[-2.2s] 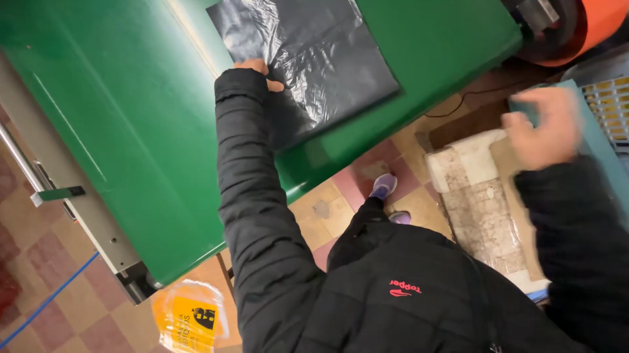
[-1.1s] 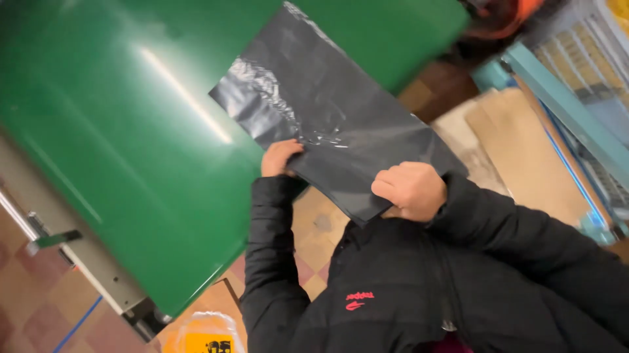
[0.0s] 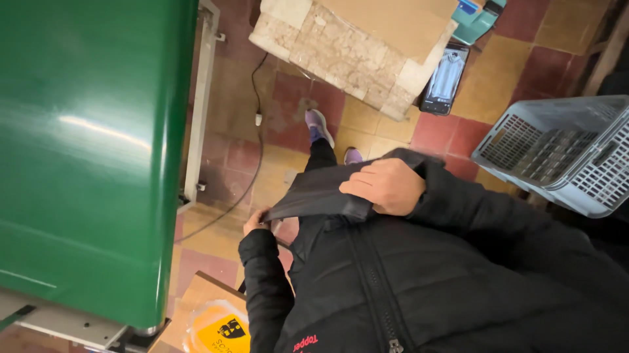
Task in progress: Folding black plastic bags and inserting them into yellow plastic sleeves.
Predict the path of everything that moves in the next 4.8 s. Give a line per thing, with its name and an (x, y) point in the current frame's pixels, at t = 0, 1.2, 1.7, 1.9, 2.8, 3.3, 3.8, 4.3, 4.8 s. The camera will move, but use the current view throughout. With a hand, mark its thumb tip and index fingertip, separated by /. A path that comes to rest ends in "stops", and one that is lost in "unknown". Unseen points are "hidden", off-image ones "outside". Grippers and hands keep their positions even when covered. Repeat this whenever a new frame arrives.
black plastic bag stack: (329, 191) (88, 247) (34, 249) (35, 221) outside outside outside (52, 21) (60, 24)
left hand: (270, 213)/(267, 207) (64, 352)/outside outside outside outside outside outside outside outside
right hand: (368, 200)/(343, 187) (97, 127)/(94, 128) (54, 99)/(56, 105) (88, 64)/(96, 67) unknown

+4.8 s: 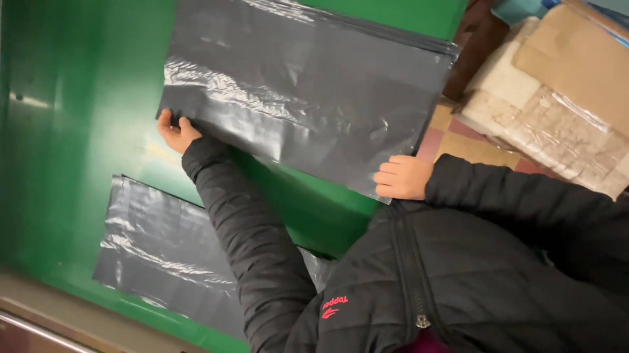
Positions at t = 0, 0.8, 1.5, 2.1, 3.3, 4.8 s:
black plastic bag stack: (305, 93) (315, 90) (313, 103) (288, 93) (317, 104) (344, 70)
left hand: (183, 117)/(164, 108) (272, 123)/(241, 119) (349, 189)/(348, 176) (273, 157)/(264, 161) (259, 149)/(244, 149) (300, 201)/(272, 204)
right hand: (392, 192)/(388, 187) (424, 111)/(425, 108) (427, 73)/(415, 32) (248, 29)/outside (338, 98)/(312, 80) (383, 114)/(381, 115)

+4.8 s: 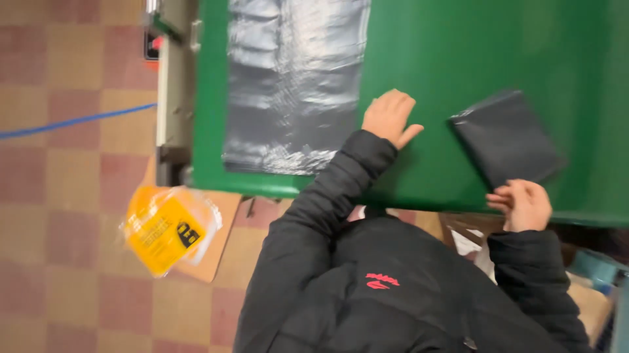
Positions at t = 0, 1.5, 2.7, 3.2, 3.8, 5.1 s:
black plastic bag stack: (295, 69) (300, 93) (328, 89) (323, 121) (325, 119) (364, 145)
left hand: (418, 130)/(408, 102) (252, 195)/(247, 185) (272, 97)/(258, 105) (258, 99)/(258, 95) (290, 167)/(282, 131) (316, 163)/(310, 152)
right hand: (506, 183)/(499, 182) (358, 179)/(369, 194) (363, 20)/(368, 11) (366, 147)/(361, 133) (336, 133)/(347, 110) (372, 144)/(371, 129)

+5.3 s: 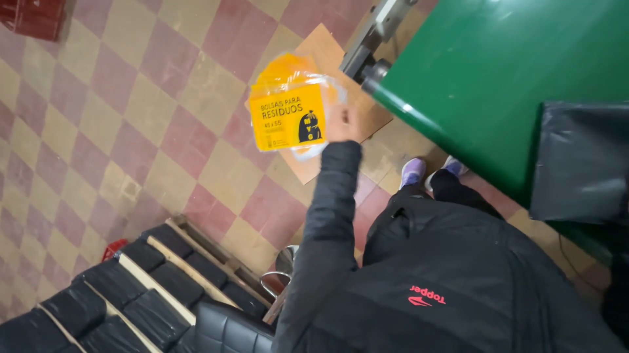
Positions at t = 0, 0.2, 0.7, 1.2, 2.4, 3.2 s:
black plastic bag stack: outside outside outside outside (574, 170) (580, 183)
yellow printed plastic sleeve: (288, 118) (288, 114) (294, 108) (627, 5) outside outside
left hand: (354, 109)/(351, 111) (334, 114)/(322, 113) (291, 106)/(291, 97) outside outside (536, 140)/(542, 135)

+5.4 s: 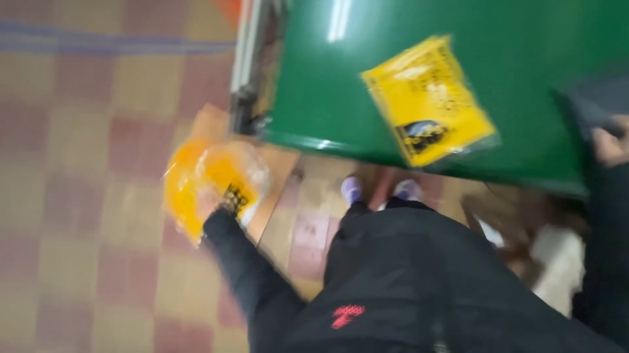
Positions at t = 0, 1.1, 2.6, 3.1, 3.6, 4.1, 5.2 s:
black plastic bag stack: (599, 110) outside (577, 144) outside hidden hidden hidden
yellow printed plastic sleeve: (216, 191) (512, 65) (529, 64) (571, 93) (413, 98) (416, 98) (519, 291)
left hand: (219, 184)/(213, 179) (538, 121)/(539, 111) (495, 112)/(497, 106) (524, 113)/(523, 102) (410, 138)/(409, 126) (455, 129)/(446, 77) (567, 316)/(583, 308)
right hand: (594, 128)/(611, 132) outside (577, 119)/(571, 125) outside (482, 115)/(483, 117) (474, 125)/(478, 120) outside

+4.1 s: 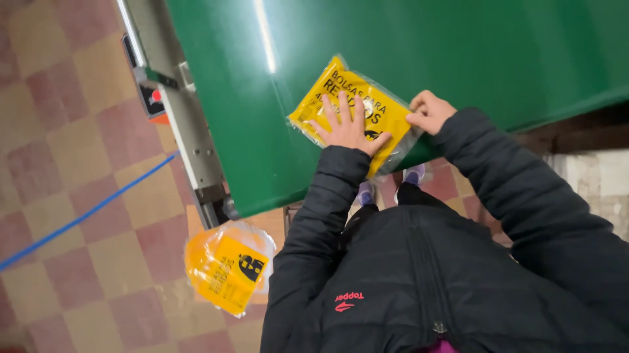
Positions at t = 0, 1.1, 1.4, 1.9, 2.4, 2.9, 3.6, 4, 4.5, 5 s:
yellow printed plastic sleeve: hidden hidden hidden (581, 268) (592, 270) outside outside outside (626, 279) (621, 273)
yellow printed plastic sleeve: (354, 116) (543, 240) (579, 235) (580, 210) (605, 202) outside outside stops
left hand: (389, 136)/(358, 98) (592, 252)/(606, 237) outside outside outside outside outside outside (615, 301)/outside (585, 292)/outside
right hand: (412, 118)/(414, 111) outside outside outside outside outside outside outside outside outside

